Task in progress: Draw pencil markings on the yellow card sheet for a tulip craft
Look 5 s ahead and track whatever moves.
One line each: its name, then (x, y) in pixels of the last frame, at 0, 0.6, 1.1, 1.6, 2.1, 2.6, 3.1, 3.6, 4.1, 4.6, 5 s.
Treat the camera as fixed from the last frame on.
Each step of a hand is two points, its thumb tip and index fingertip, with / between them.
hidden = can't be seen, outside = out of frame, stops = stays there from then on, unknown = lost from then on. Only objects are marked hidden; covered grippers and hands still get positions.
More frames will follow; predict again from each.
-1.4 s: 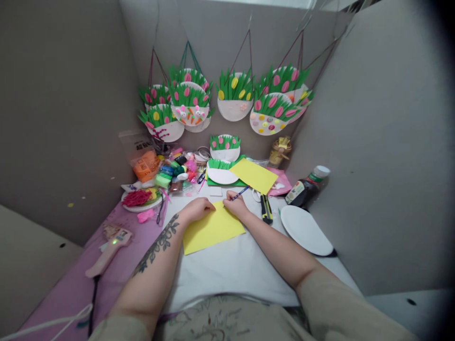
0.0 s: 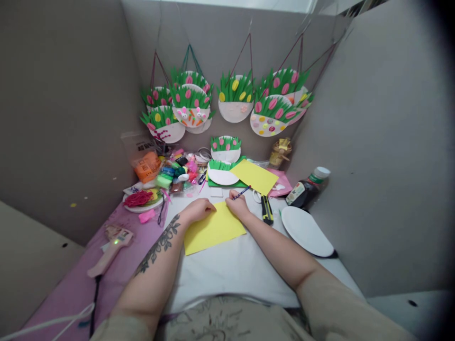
large yellow card sheet: (214, 229) (214, 229) (214, 229) (214, 229) (214, 229) (214, 229) (214, 229) (215, 229) (216, 226) (235, 168) (242, 164)
blue pencil: (241, 193) (241, 194) (242, 194) (241, 195) (241, 195) (247, 192) (243, 201) (224, 198) (235, 190) (277, 177) (287, 177)
left hand: (211, 211)/(217, 211) (211, 211)/(217, 212) (211, 211)/(217, 211) (211, 211)/(217, 211) (211, 211)/(217, 212) (210, 211)/(217, 211) (195, 205)/(195, 203) (195, 215)/(195, 214) (200, 207)/(199, 210) (195, 185)/(196, 178) (199, 191)/(199, 190)
right hand: (230, 200)/(233, 201) (229, 199)/(233, 201) (227, 197)/(232, 200) (225, 196)/(231, 201) (223, 197)/(230, 201) (234, 189)/(236, 195) (234, 189)/(233, 193) (233, 186)/(216, 193) (234, 183)/(223, 188) (253, 173)/(254, 173) (261, 169)/(263, 169)

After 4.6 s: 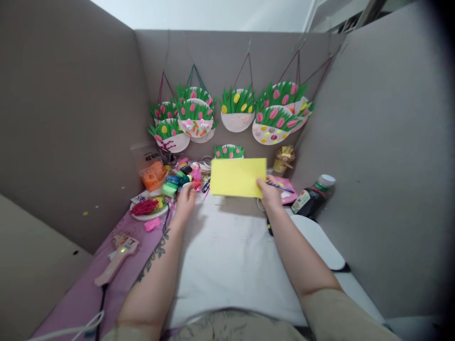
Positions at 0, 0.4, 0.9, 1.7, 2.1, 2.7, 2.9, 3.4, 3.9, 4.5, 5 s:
large yellow card sheet: (238, 177) (245, 173) (152, 165) (183, 167) (195, 171) (193, 174) (179, 171) (171, 169) (179, 169) (178, 169) (182, 172)
blue pencil: (279, 187) (289, 187) (247, 188) (201, 203) stops
small yellow card sheet: (258, 185) (258, 185) (258, 185) (258, 185) (258, 185) (258, 190) (257, 202) (257, 202) (258, 199) (262, 174) (259, 182)
white scissors: (261, 205) (261, 205) hidden hidden hidden (269, 188) (275, 185) (228, 244) stops
left hand: (199, 194)/(200, 187) (203, 200)/(203, 199) (160, 186)/(156, 176) (185, 191)/(180, 179) (192, 194)/(188, 181) (194, 195)/(188, 184) (185, 192)/(179, 183) (178, 190)/(171, 180) (184, 191)/(178, 181) stops
right hand: (257, 182)/(257, 182) (264, 178)/(266, 178) (234, 194)/(234, 199) (241, 206)/(244, 206) (259, 206)/(259, 205) (291, 190)/(290, 198) (298, 191)/(299, 197) (254, 232)/(256, 239) (252, 208)/(251, 205) (264, 189)/(259, 182) (271, 227)/(268, 216)

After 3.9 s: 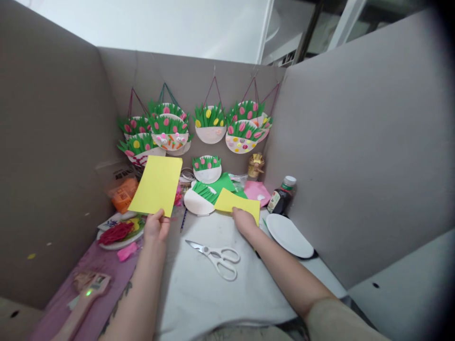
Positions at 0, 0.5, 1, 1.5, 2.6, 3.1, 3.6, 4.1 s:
large yellow card sheet: (157, 186) (157, 186) (161, 188) (161, 186) (166, 188) stops
small yellow card sheet: (238, 206) (240, 182) (238, 189) stops
black and yellow utility knife: (249, 222) (249, 222) (251, 231) (247, 206) stops
plain white paper plate: (289, 235) (289, 235) (289, 235) (289, 235) (289, 235) (294, 238) (268, 226) (238, 234)
right hand: (234, 215)/(233, 212) (243, 195)/(238, 189) (253, 230)/(250, 221) (221, 207)/(223, 206) unknown

